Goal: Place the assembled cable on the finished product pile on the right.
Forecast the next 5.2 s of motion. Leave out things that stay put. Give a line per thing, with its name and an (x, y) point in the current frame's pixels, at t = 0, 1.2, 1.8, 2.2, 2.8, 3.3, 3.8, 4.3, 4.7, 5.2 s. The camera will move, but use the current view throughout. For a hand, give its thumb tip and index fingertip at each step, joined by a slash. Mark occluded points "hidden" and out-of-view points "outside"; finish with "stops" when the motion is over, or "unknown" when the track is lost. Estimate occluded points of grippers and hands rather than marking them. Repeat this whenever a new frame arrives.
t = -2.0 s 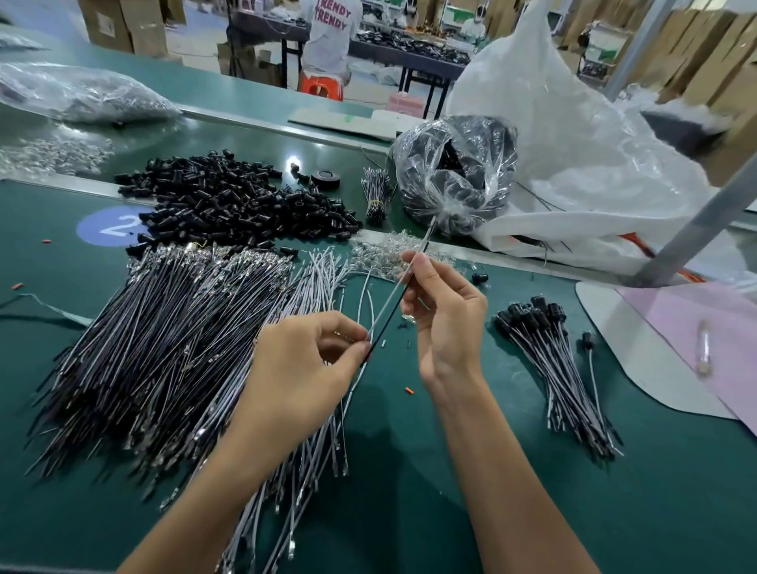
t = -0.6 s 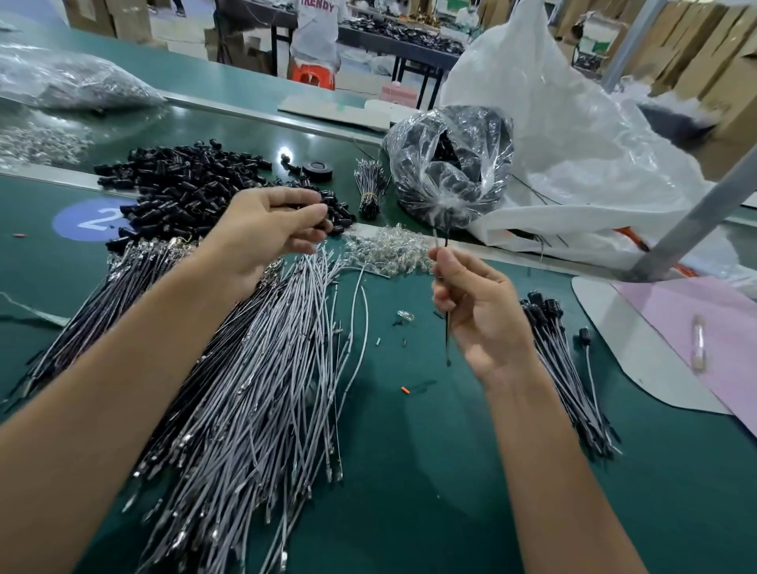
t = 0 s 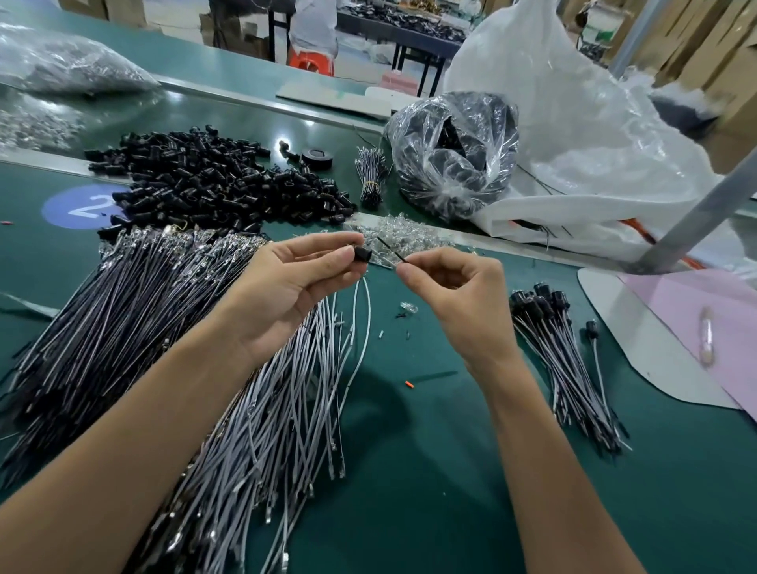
black and gray wire pair: (408, 265) (407, 279) (398, 278) (398, 278) (411, 268) (395, 272) (391, 281) (393, 286) (362, 248) (471, 301)
black socket connector: (361, 254) (367, 265) (377, 279) (381, 273) (359, 257) (362, 258) (374, 272) (381, 281) (416, 275) (502, 238)
left hand: (347, 258)/(360, 239) (356, 270)/(365, 258) (372, 284)/(380, 270) (367, 274)/(376, 262) (345, 262)/(352, 247) (346, 263)/(351, 250) (360, 273)/(364, 259) (369, 281)/(378, 270) (305, 227)/(309, 224) (337, 275)/(380, 275)
right hand: (395, 265)/(399, 266) (395, 282)/(396, 282) (385, 280)/(388, 278) (380, 282)/(392, 278) (403, 262)/(412, 264) (396, 277)/(400, 282) (392, 280)/(392, 287) (377, 292)/(383, 273) (407, 283)/(414, 272) (501, 236)/(486, 231)

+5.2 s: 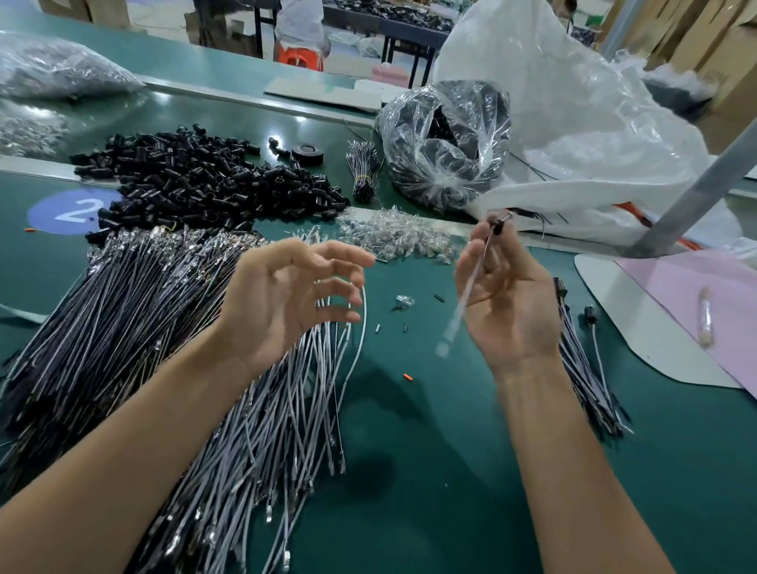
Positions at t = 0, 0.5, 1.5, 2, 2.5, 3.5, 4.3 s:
black and gray wire pair: (466, 291) (380, 338) (380, 339) (381, 338) (378, 338) (375, 342) (380, 339)
black socket connector: (496, 225) (365, 259) (359, 277) (362, 273) (357, 278) (352, 288) (360, 276)
left hand: (328, 269)/(372, 268) (368, 264)/(378, 261) (347, 245)/(360, 247) (348, 247)/(360, 242) (352, 251)/(355, 248) (350, 260)/(359, 257) (355, 252)/(369, 240)
right hand: (494, 223)/(478, 218) (360, 294)/(369, 244) (351, 298)/(358, 249) (356, 295)/(361, 251) (353, 298)/(351, 255) (347, 308)/(344, 251) (355, 298)/(356, 249)

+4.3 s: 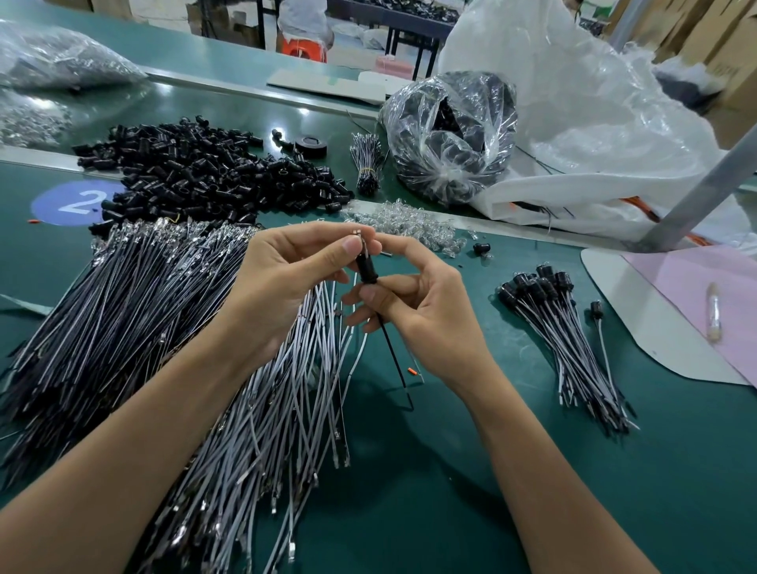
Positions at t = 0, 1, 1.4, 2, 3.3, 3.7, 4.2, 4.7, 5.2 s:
black and gray wire pair: (386, 331) (396, 333) (397, 330) (384, 324) (318, 298) (332, 308) (338, 315) (341, 306) hidden
black socket connector: (365, 267) (367, 268) (372, 255) (376, 247) (354, 242) (368, 260) (378, 271) (378, 277) (383, 278)
left hand: (361, 243)/(375, 231) (363, 252)/(374, 249) (385, 266)/(390, 244) (384, 271)/(390, 231) (360, 255)/(357, 246) (373, 273)/(371, 263) (379, 286)/(380, 274) (380, 293)/(384, 272) (380, 294)/(388, 273)
right hand: (360, 290)/(361, 241) (364, 285)/(370, 232) (370, 276)/(386, 214) (362, 268)/(384, 207) (437, 250)/(451, 249) (448, 252)/(448, 252) (401, 272)/(394, 258) (398, 278)/(392, 270) (402, 279)/(393, 271)

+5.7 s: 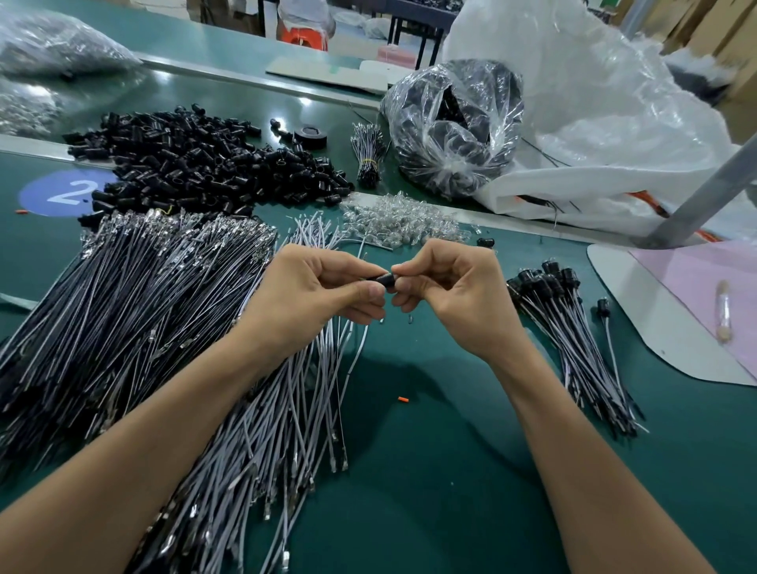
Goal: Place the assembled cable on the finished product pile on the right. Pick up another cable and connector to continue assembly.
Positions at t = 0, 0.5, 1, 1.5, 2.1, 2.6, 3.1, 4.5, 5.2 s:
black and gray wire pair: hidden hidden (550, 268) (600, 354) stops
black socket connector: (384, 281) (389, 281) (597, 213) (592, 306) stops
black wire with metal terminal: hidden hidden hidden hidden hidden hidden hidden (370, 252) (364, 269)
gray wire with metal terminal: hidden hidden hidden hidden (352, 313) (353, 311) (353, 309) (398, 279) (378, 282)
left hand: (384, 293)/(392, 276) (388, 291)/(399, 272) (304, 181)/(337, 208) (252, 175)/(297, 214) (258, 286)/(250, 287) (258, 263)/(255, 277) (259, 252)/(259, 263) (384, 271)/(384, 255) (377, 241)/(373, 240)
right hand: (398, 281)/(396, 274) (398, 282)/(398, 265) (605, 198)/(581, 193) (565, 236)/(579, 247) (353, 278)/(351, 289) (360, 274)/(358, 286) (357, 272)/(357, 283) (385, 240)/(375, 249) (364, 254)/(362, 258)

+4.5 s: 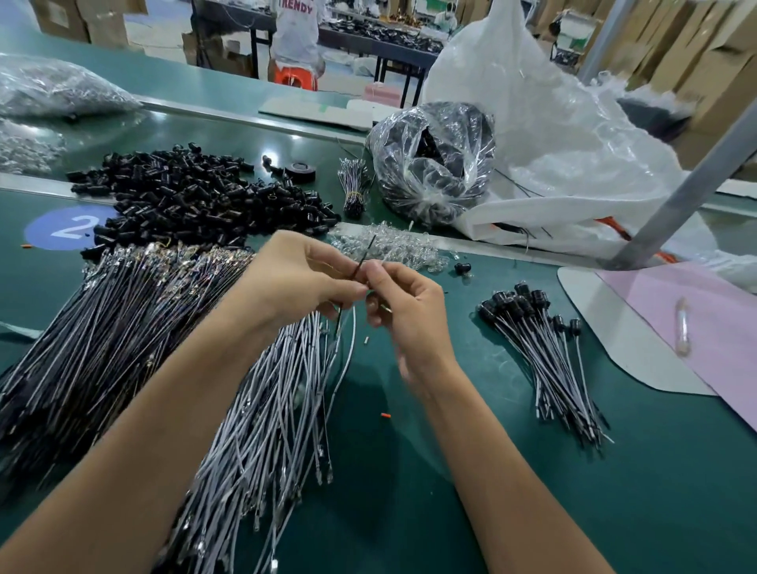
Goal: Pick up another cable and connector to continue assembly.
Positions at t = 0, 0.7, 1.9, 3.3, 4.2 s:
black wire with metal terminal: (352, 278) (348, 293) (371, 274) stops
gray wire with metal terminal: (378, 302) (360, 305) (375, 277) (374, 276) (360, 268)
black socket connector: hidden hidden hidden (321, 256) (345, 273)
left hand: (365, 295)/(365, 280) (358, 269)/(355, 267) (222, 236)/(228, 237) (314, 248)/(317, 242) (355, 282)/(350, 251)
right hand: (366, 267)/(357, 275) (347, 280)/(345, 283) (372, 273)/(369, 282) (380, 276)/(379, 279) (370, 283)/(368, 279)

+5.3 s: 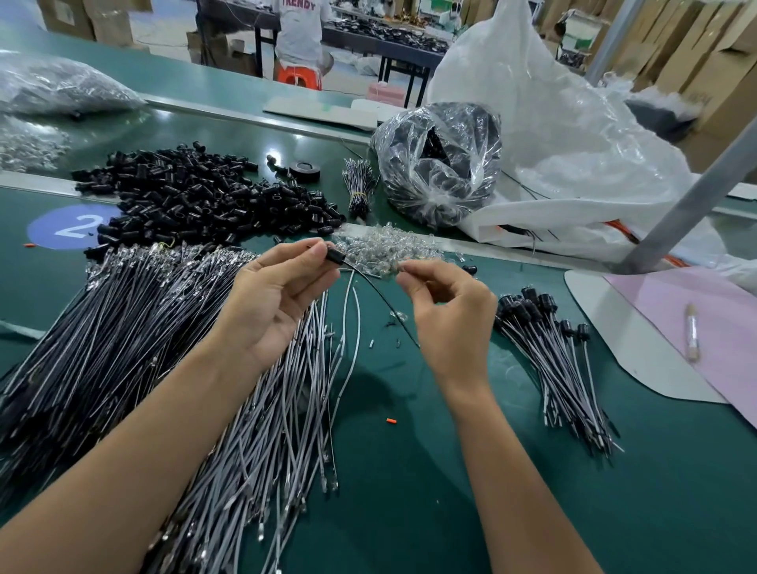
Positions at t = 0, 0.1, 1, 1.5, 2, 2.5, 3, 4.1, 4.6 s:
black wire with metal terminal: (381, 296) (375, 282) (370, 284) (374, 286) (375, 289) (377, 289) (379, 291) (377, 288) (360, 273)
gray wire with metal terminal: (395, 269) (387, 271) (370, 278) (374, 280) (374, 279) (374, 278) (376, 278) (373, 279) (360, 269)
black socket connector: (334, 254) (327, 252) (341, 264) (360, 278) (363, 283) (366, 284) (367, 287) (367, 283) (387, 281)
left hand: (322, 256)/(323, 246) (315, 251)/(315, 242) (329, 266)/(334, 252) (346, 282)/(343, 264) (353, 285)/(359, 259) (356, 289)/(359, 262) (359, 289)/(362, 264) (350, 270)/(356, 271) (321, 248)/(328, 249)
right hand: (399, 274)/(399, 265) (395, 282)/(394, 273) (379, 288)/(381, 287) (376, 285)/(378, 284) (380, 289)/(378, 287) (381, 286)/(378, 291) (382, 291)/(380, 289) (372, 289)/(375, 280) (389, 287)/(390, 273)

